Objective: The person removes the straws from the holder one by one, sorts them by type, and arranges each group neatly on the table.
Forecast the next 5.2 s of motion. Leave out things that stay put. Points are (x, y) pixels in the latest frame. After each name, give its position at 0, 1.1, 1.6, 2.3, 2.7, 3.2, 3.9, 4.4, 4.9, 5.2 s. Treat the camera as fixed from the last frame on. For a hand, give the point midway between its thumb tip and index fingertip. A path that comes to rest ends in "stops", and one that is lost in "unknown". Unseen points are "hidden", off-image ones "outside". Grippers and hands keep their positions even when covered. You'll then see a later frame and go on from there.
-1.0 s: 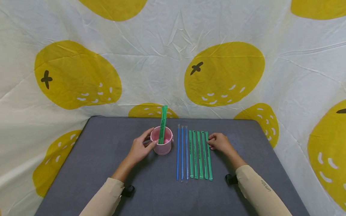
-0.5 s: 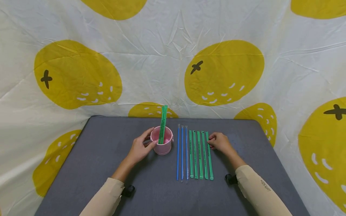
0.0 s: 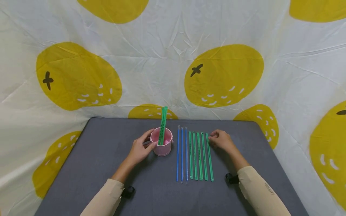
green wrapped straw: (163, 126) (163, 126) (163, 126) (163, 126) (164, 125) (168, 120) (180, 107) (197, 104) (208, 114) (212, 123)
right hand: (213, 137) (181, 119) (169, 119) (167, 120) (168, 118) (171, 111) (184, 96) (202, 94) (213, 103) (217, 112)

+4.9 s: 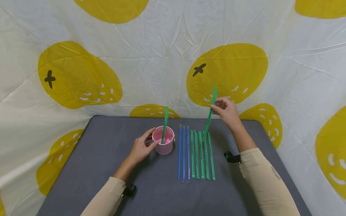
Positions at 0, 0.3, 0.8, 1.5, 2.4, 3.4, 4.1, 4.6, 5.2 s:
green wrapped straw: (210, 115) (214, 124) (218, 138) (218, 154) (216, 157) (218, 155) (216, 143) stops
right hand: (216, 104) (219, 112) (222, 125) (221, 140) (220, 144) (220, 143) (206, 131) (186, 122) (171, 118)

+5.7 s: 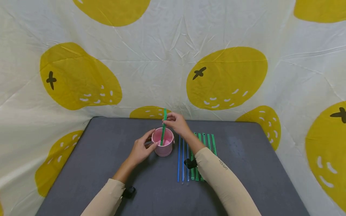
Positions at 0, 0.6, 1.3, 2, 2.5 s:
green wrapped straw: (164, 127) (166, 125) (175, 117) (197, 117) (211, 127)
right hand: (166, 120) (169, 115) (180, 105) (204, 104) (218, 114)

